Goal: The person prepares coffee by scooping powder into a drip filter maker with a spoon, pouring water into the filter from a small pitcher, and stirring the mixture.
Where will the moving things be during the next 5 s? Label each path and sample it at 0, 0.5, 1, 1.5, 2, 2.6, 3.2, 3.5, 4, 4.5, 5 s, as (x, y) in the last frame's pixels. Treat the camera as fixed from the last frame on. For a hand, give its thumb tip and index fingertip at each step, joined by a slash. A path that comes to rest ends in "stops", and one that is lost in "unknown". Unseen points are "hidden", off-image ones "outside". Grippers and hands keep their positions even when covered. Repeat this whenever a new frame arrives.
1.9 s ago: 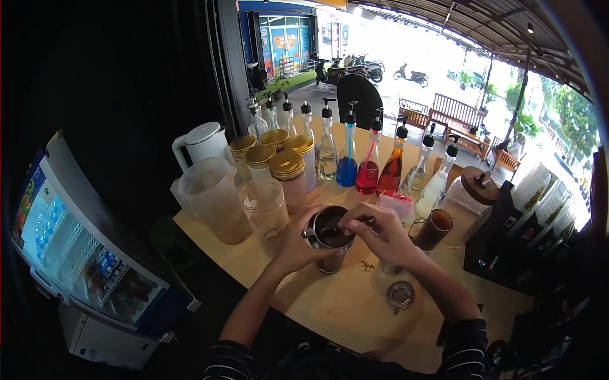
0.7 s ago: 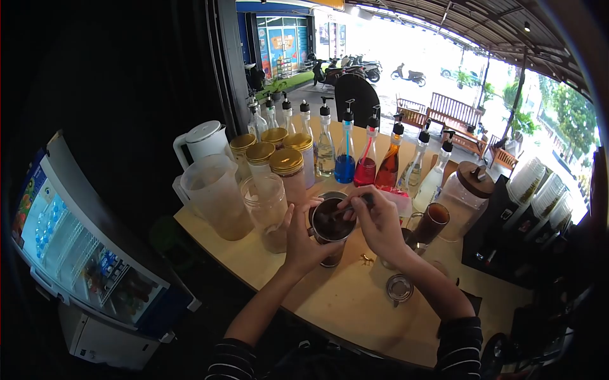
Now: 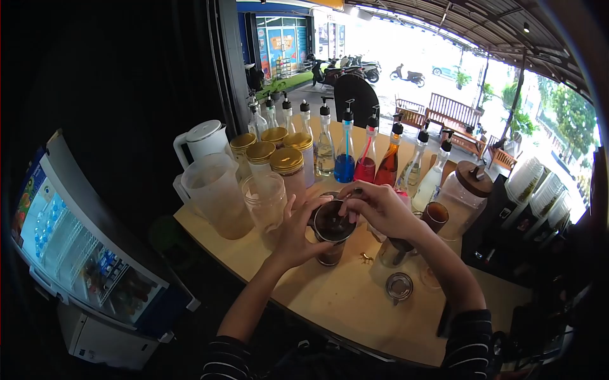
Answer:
metal spoon: (346, 202) (344, 206) (350, 209) (354, 203) (356, 208) (358, 213) (326, 207) (315, 209) (308, 207) stops
small steel pitcher: (394, 252) (394, 252) (394, 252) (394, 252) (394, 252) (394, 252) (397, 248) (395, 241) (374, 195) (352, 188) (356, 190)
left hand: (334, 245)/(326, 201) (335, 243)/(326, 199) (333, 243)/(324, 198) (334, 235)/(318, 195) (339, 239)/(322, 202) (343, 218)/(340, 212) (327, 209)/(322, 209) (317, 208)/(313, 206) (311, 207)/(306, 204) stops
right hand: (351, 202)/(342, 197) (346, 205)/(340, 205) (353, 207)/(351, 209) (371, 185)/(365, 187) (364, 197)/(361, 198) (362, 222)/(357, 205) (413, 249)/(412, 252) (416, 229)/(414, 236) (386, 177)/(391, 181) (358, 173)/(370, 173) (361, 176)/(372, 174)

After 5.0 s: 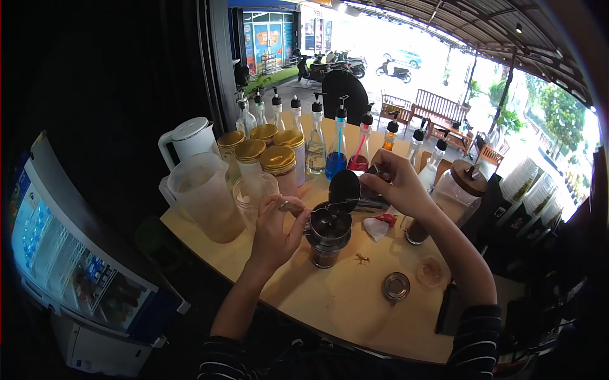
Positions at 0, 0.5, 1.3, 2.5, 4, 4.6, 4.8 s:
metal spoon: (304, 212) (298, 209) (298, 213) (302, 218) (341, 231) (356, 225) (357, 225)
small steel pitcher: (358, 193) (363, 192) (376, 186) (380, 195) (404, 268) stops
left hand: (307, 212)/(301, 206) (301, 210)/(297, 205) (300, 213)/(295, 209) (304, 218)/(298, 213) (344, 239)/(344, 228) (338, 243)/(318, 205) (335, 244)/(320, 202)
right hand: (363, 178)/(374, 176) (366, 178)/(375, 176) (381, 171)/(393, 170) (388, 175)/(399, 177) (352, 242)/(346, 226) (359, 227)/(353, 223) (368, 222)/(359, 222)

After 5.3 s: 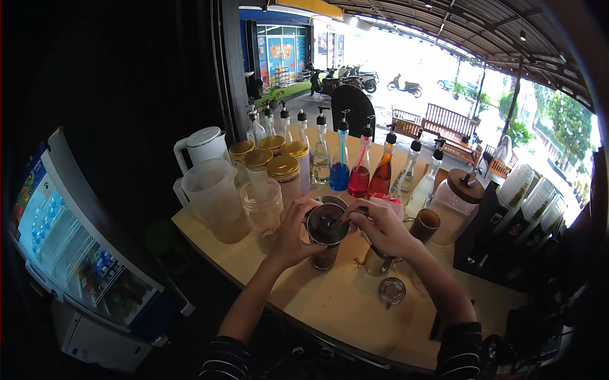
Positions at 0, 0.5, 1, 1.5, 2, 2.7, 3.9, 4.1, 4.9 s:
metal drip coffee filter: (328, 222) (327, 219) (328, 219) (325, 210) (325, 216) (326, 226) (325, 216) stops
metal spoon: (345, 217) (342, 212) (349, 208) (387, 225) (366, 267) (346, 277) stops
left hand: (325, 243)/(318, 205) (336, 241)/(311, 205) (328, 243)/(316, 202) (328, 233)/(314, 194) (329, 234)/(312, 199) (330, 245)/(310, 206) (276, 248)/(249, 220) stops
right hand: (355, 213)/(348, 214) (344, 209)/(341, 210) (357, 201)/(352, 202) (412, 214)/(404, 217) (361, 277)/(357, 269) (351, 297)/(341, 289) (280, 236)/(274, 231) (278, 235)/(273, 230) (282, 239)/(278, 233)

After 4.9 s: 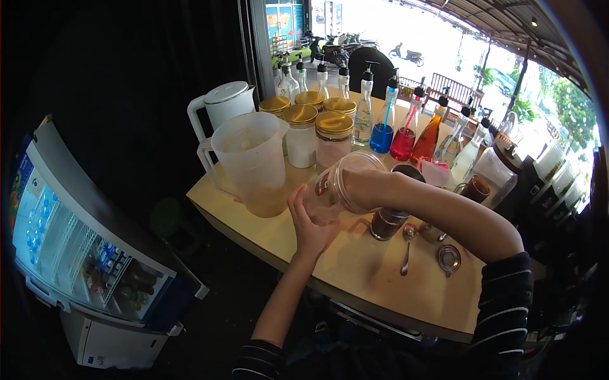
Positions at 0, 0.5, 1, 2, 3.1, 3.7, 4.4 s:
clear plastic jar of coffee powder: (342, 188) (341, 187) (339, 187) (329, 186) hidden (323, 176) (323, 177)
white plastic spoon: hidden hidden hidden (389, 162) (436, 169) (437, 171) (437, 188)
right hand: (345, 207)/(338, 200) (329, 218)/(339, 194) (350, 198)/(340, 193) (417, 169)/(411, 159) (451, 183)/(446, 173) (453, 185)/(449, 175) (453, 201)/(450, 189)

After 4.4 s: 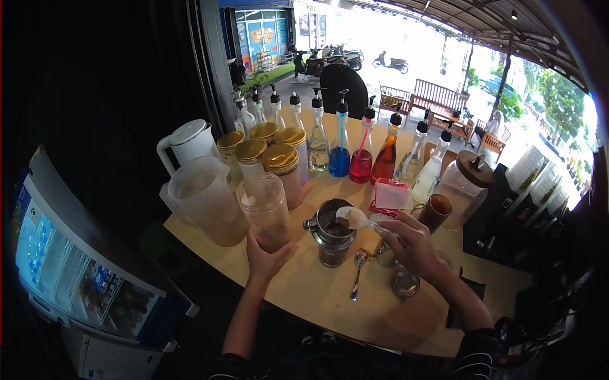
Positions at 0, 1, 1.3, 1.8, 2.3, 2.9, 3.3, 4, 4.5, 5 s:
small steel pitcher: (387, 252) (387, 252) (387, 252) (387, 252) (393, 246) (394, 246) (403, 236) (383, 204) (376, 201) (373, 198)
white plastic spoon: (366, 222) (280, 180) (261, 192) (255, 197) (255, 197) (255, 197) (255, 197) hidden hidden hidden
left hand: (290, 245)/(262, 223) (289, 246)/(257, 223) (289, 247)/(258, 222) (298, 255)/(270, 236) (338, 244)/(322, 205) (343, 248)/(325, 215) stops
right hand: (386, 234)/(382, 222) (304, 181)/(295, 176) (280, 190)/(268, 188) (401, 224)/(398, 212) (415, 242)/(413, 240) (415, 242)/(412, 246) (426, 225)/(427, 230) (396, 187)/(404, 184) (384, 182)/(393, 177) (379, 181)/(386, 175)

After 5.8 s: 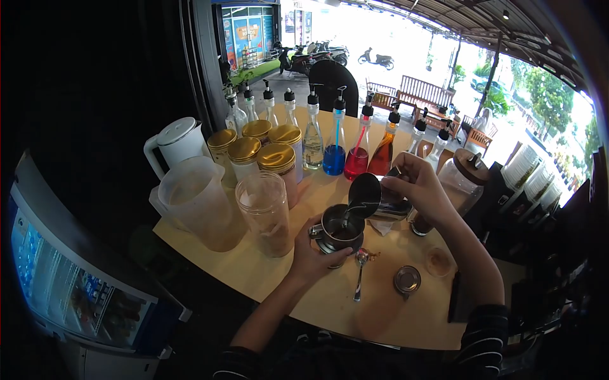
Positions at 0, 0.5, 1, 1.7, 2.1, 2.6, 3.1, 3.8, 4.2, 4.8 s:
metal spoon: (360, 274) (360, 274) (360, 274) (360, 274) (360, 274) (360, 274) (359, 273) (394, 213) (361, 219) (359, 215)
small steel pitcher: (377, 198) (383, 196) (380, 191) (419, 213) (418, 246) (408, 245) (404, 252) stops
right hand: (383, 180)/(390, 174) (386, 178)/(396, 174) (383, 172)/(394, 169) (423, 197)/(431, 197) (422, 231)/(430, 233) (420, 237)/(423, 236) (367, 284)/(360, 280) (410, 216)/(404, 212) (366, 223)/(363, 216) (367, 217)/(365, 215)

